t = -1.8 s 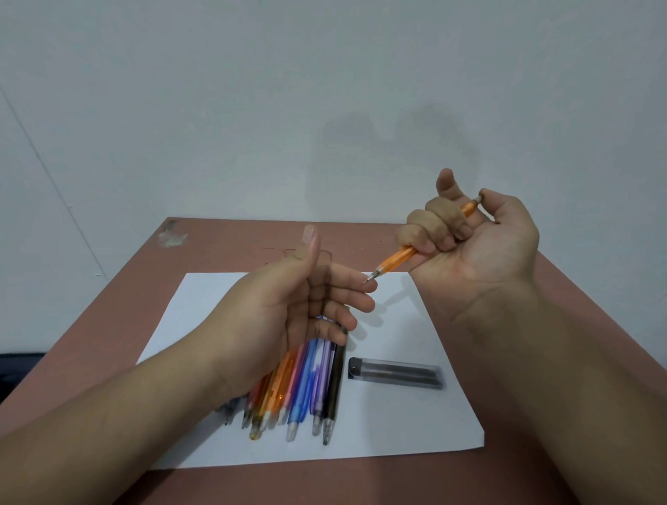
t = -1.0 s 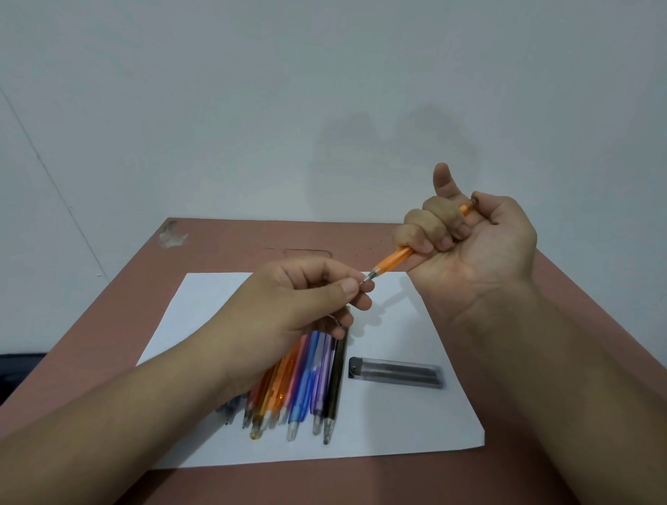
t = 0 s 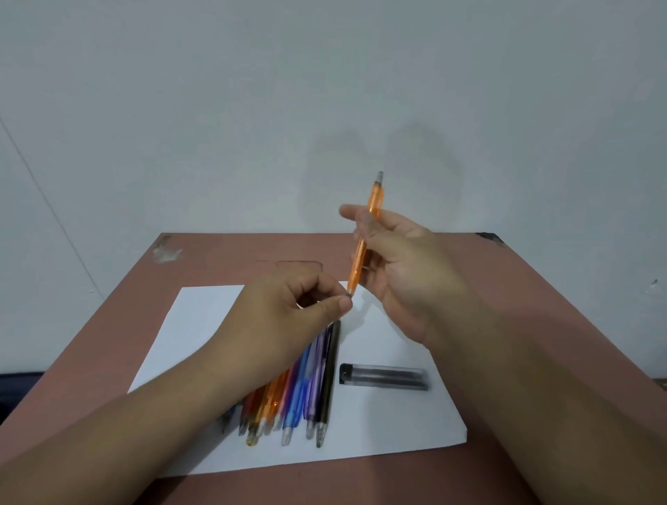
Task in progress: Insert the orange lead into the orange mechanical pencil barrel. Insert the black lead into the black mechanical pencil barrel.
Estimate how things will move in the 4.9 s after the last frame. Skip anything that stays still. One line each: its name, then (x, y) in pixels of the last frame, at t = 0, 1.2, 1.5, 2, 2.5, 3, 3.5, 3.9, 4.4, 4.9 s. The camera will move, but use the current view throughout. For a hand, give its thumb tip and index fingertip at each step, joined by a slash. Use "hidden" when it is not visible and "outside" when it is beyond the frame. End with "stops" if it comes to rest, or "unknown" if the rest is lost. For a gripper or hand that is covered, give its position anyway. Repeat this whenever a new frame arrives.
orange mechanical pencil: (365, 235) (540, 314) (546, 322) (555, 337) stops
black mechanical pencil: (328, 379) (328, 379) (328, 379) (328, 379) (340, 262) (301, 258) (280, 274) (285, 278) stops
small translucent pencil cap: (320, 440) (320, 440) (320, 440) (320, 440) (389, 240) (351, 248) (355, 298) stops
left hand: (349, 295)/(348, 307) (450, 320)/(438, 303) (343, 308)/(344, 295) (297, 335)/(309, 312) (341, 274)/(337, 269) (286, 264)/(288, 265) (270, 274)/(275, 271) stops
right hand: (358, 214)/(341, 215) (532, 309)/(539, 317) (431, 313)/(417, 312) (339, 328)/(322, 320) (388, 236)/(377, 242) (352, 252)/(350, 243) (356, 295)/(332, 240) (357, 296)/(339, 239) (351, 299)/(338, 242) (351, 276)/(349, 281)

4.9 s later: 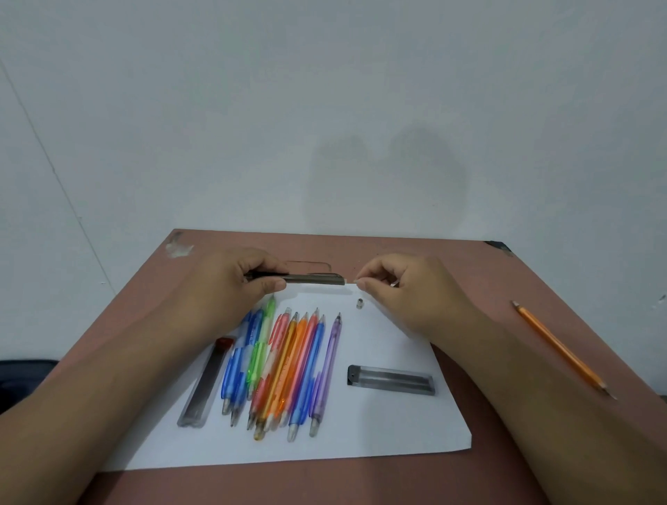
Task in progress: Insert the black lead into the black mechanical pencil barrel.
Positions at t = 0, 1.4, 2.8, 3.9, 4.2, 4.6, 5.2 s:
black mechanical pencil: (297, 278) (329, 291) hidden (353, 299) stops
tiny pencil eraser: (350, 281) (369, 312) stops
pencil lead case with blue label: (391, 380) (391, 380) (358, 297) (369, 258) (384, 255) (352, 260) (359, 250)
left hand: (283, 277)/(288, 275) (304, 283)/(308, 285) (317, 281)/(339, 269) (321, 257)/(331, 232) (318, 261)/(331, 259) (320, 262)/(351, 281) (321, 272)/(346, 279)
right hand: (360, 280)/(358, 285) (371, 288)/(367, 291) (352, 310)/(356, 294) (361, 268)/(367, 245) (378, 261)/(385, 243) (373, 257)/(355, 248) (370, 265)/(349, 249)

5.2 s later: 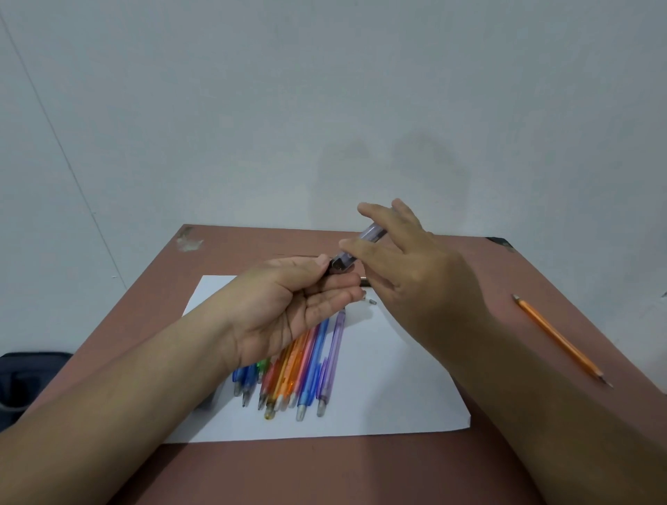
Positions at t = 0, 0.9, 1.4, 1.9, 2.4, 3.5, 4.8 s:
pencil lead case with blue label: (364, 243) (361, 245) (367, 245) (364, 250) (369, 248) (384, 253) (361, 289)
thin black pencil lead: hidden hidden hidden hidden (342, 258) (300, 256) (290, 256)
left hand: (327, 263)/(351, 270) (325, 264)/(349, 271) (320, 263)/(341, 272) (331, 270)/(333, 275) (323, 262)/(329, 267) (279, 232)/(288, 238) (269, 225)/(279, 235)
right hand: (374, 257)/(355, 241) (375, 250)/(354, 226) (383, 245)/(370, 227) (376, 250)/(361, 232) (381, 251)/(367, 228) (383, 254)/(376, 243) (355, 286)/(350, 249)

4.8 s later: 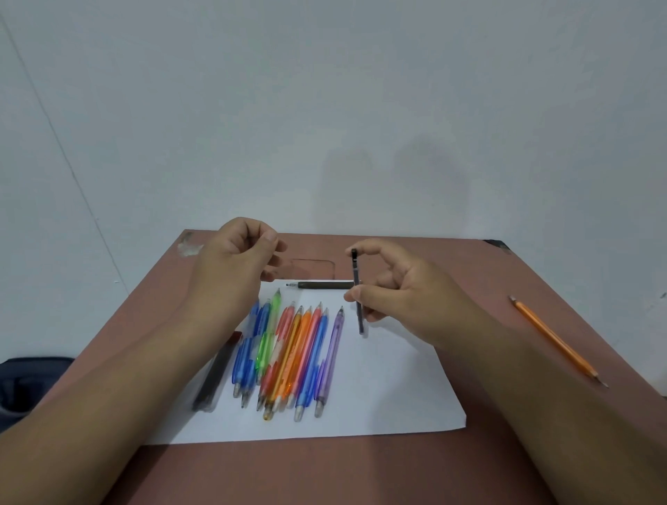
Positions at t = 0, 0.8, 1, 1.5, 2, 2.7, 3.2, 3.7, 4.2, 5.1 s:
black mechanical pencil: (331, 284) (331, 284) (331, 284) (331, 284) (332, 285) (315, 263) (324, 271) (326, 272) (330, 271) (332, 272)
pencil lead case with blue label: (357, 292) (383, 343) (393, 366) stops
thin black pencil lead: (289, 259) (290, 258) (306, 253) (344, 263) (365, 260) (403, 230) (396, 235) (393, 239) (401, 232) hidden
left hand: (268, 230)/(277, 239) (271, 234)/(277, 243) (284, 239)/(286, 251) (334, 256)/(332, 260) (332, 278)/(331, 270) (302, 261)/(312, 264) (322, 269)/(330, 263) (317, 268)/(331, 265) (315, 273)/(329, 272) (315, 276)/(328, 272)
right hand: (352, 288)/(347, 252) (373, 319)/(339, 315) (364, 325)/(337, 318) (354, 270)/(349, 266) (371, 263)/(365, 256) (385, 243)/(381, 235) (378, 245)/(364, 242) (373, 251)/(364, 244) (378, 243)/(372, 232) (366, 258)/(369, 222)

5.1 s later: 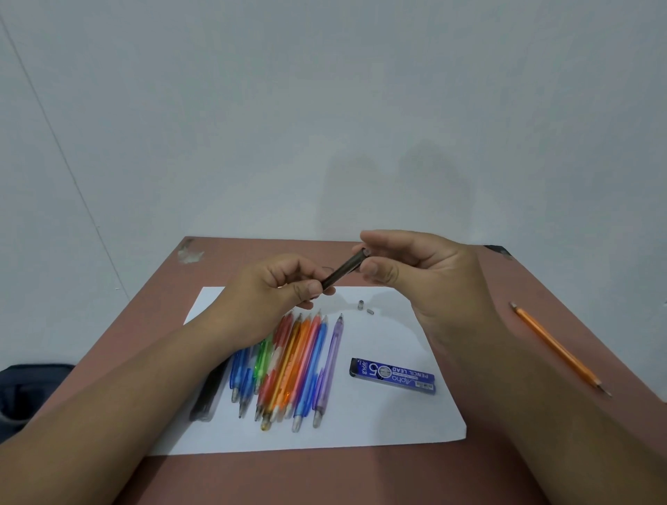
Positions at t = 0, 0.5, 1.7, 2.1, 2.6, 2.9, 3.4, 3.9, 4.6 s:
black mechanical pencil: (331, 279) (320, 262) (319, 273) (317, 273) (314, 274) (303, 272) (307, 275) (313, 273) (324, 274)
small translucent pencil cap: (361, 304) (361, 304) (361, 304) (361, 304) (361, 304) (361, 304) (359, 275) (364, 270) (376, 260)
tiny pencil eraser: (370, 311) (369, 311) (369, 270) (367, 280) (365, 276) (353, 272) hidden hidden hidden
left hand: (314, 283)/(327, 279) (310, 273)/(324, 262) (304, 273)/(319, 268) (293, 271)/(313, 264) (297, 271)/(313, 266) (288, 267)/(302, 267) (292, 271)/(304, 266) (295, 271)/(309, 263) (308, 275)/(320, 267)
right hand: (364, 266)/(367, 230) (368, 314)/(373, 317) (379, 277)/(373, 279) (373, 279)/(369, 280) (369, 276)/(365, 271) (359, 303)/(353, 296) (368, 274)/(363, 266) (372, 271)/(368, 265) (381, 260)/(378, 260)

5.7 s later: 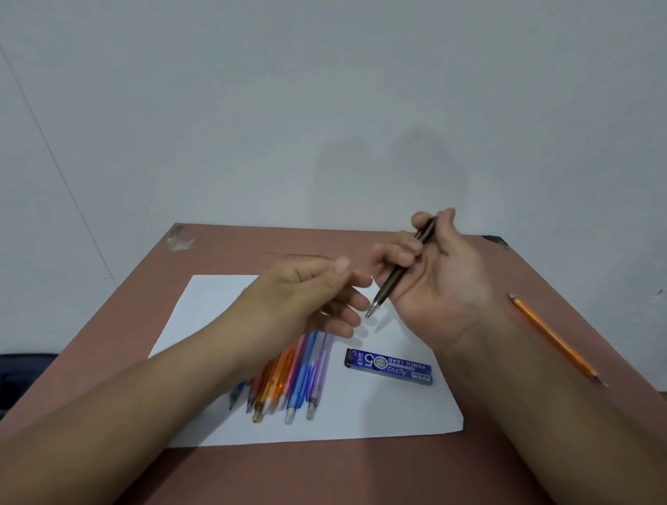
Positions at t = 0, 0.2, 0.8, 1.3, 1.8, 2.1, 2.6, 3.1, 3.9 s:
black mechanical pencil: (402, 267) (430, 261) (435, 264) (437, 262) (435, 264) (434, 263) (434, 264) (435, 264) (424, 261)
small translucent pencil cap: (438, 216) (472, 215) (483, 219) (486, 218) (484, 223) (485, 219) (483, 221) (485, 221) (476, 219)
left hand: (348, 266)/(367, 286) (348, 263)/(384, 316) (358, 269)/(390, 322) (356, 269)/(389, 319) (350, 269)/(388, 318) (354, 268)/(390, 317) (354, 272)/(387, 316) (370, 323)/(385, 319) (355, 305)/(375, 309)
right hand: (444, 206)/(416, 223) (466, 210)/(456, 234) (475, 214)/(467, 242) (479, 215)/(469, 242) (476, 220)/(469, 244) (476, 217)/(466, 244) (476, 218)/(471, 243) (475, 218)/(472, 243) (471, 214)/(456, 236)

